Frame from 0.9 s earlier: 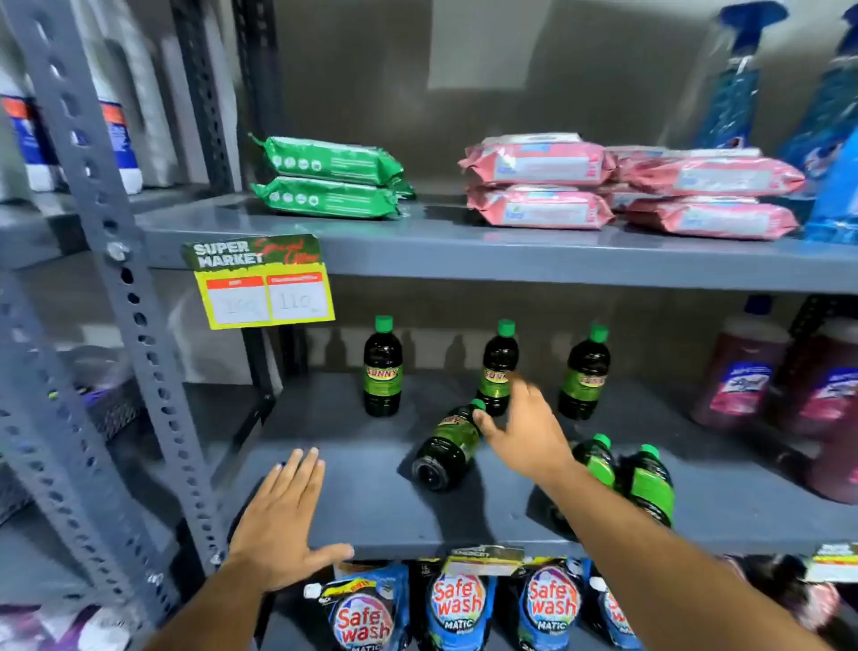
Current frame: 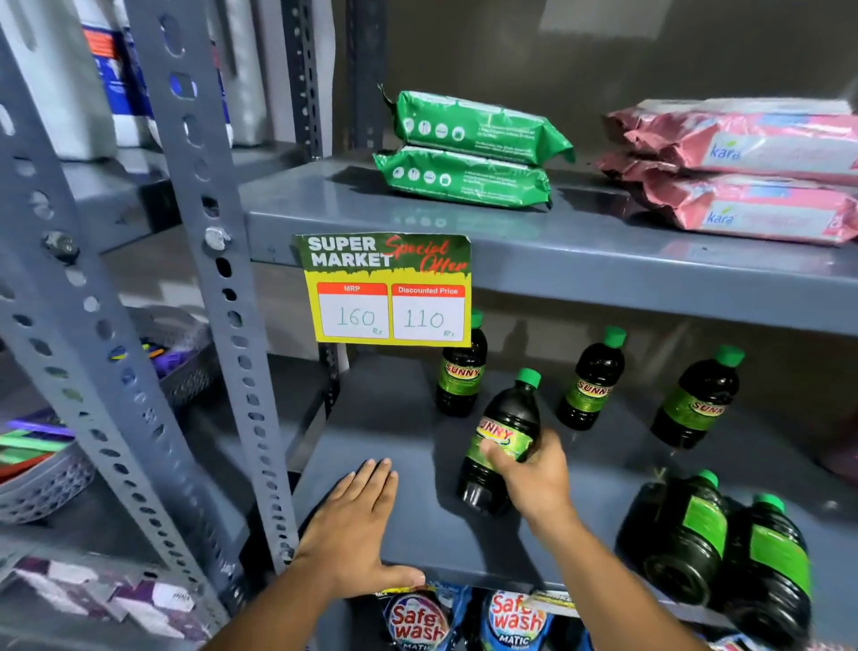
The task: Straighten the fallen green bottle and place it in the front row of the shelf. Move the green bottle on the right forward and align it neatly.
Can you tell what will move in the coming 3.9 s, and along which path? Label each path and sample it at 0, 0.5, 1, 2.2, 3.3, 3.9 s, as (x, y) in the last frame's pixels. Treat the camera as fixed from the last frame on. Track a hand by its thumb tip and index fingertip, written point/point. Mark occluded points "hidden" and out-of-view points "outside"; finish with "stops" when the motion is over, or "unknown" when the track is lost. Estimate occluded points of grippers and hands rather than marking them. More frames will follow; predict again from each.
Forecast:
dark Sunny bottle with green cap: (500, 442) (477, 460) (477, 464) (465, 465) stops
dark Sunny bottle with green cap: (688, 537) (688, 537) (688, 537) (688, 537) (651, 465) (638, 484)
right hand: (481, 449)/(513, 433) (462, 495)/(491, 432) (451, 519)/(480, 459) (524, 484)/(574, 435) (618, 486)/(687, 453) (593, 513)/(666, 469)

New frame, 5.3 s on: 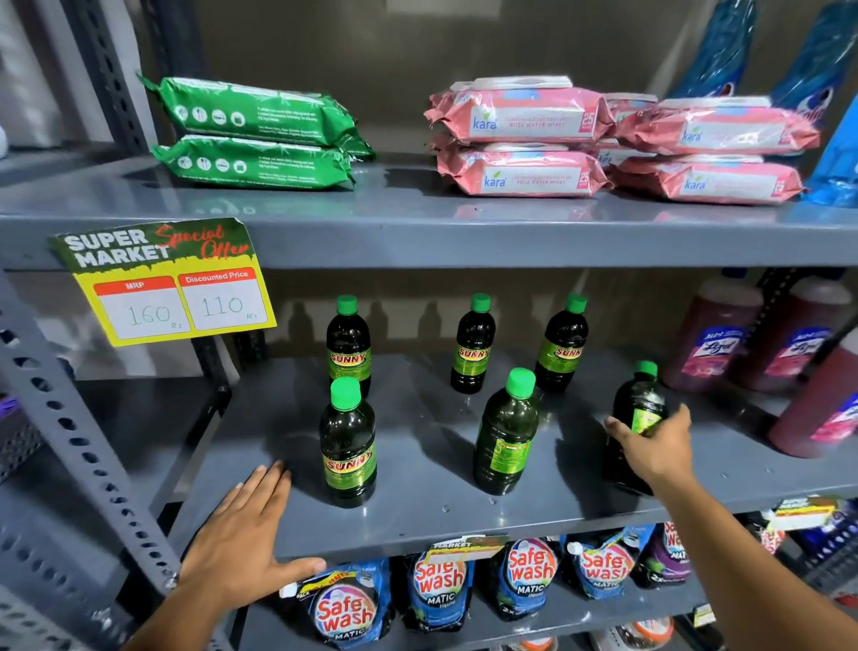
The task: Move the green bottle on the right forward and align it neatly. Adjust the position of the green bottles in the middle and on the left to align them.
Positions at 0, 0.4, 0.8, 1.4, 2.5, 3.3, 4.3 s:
left hand: (326, 559)/(285, 465) (326, 559)/(287, 470) (324, 561)/(280, 491) (327, 556)/(286, 461) stops
right hand: (608, 422)/(679, 409) (602, 439)/(648, 410) (607, 455)/(643, 424) (594, 465)/(622, 441) (477, 482)/(501, 431) (458, 480)/(538, 445) (379, 495)/(457, 448)

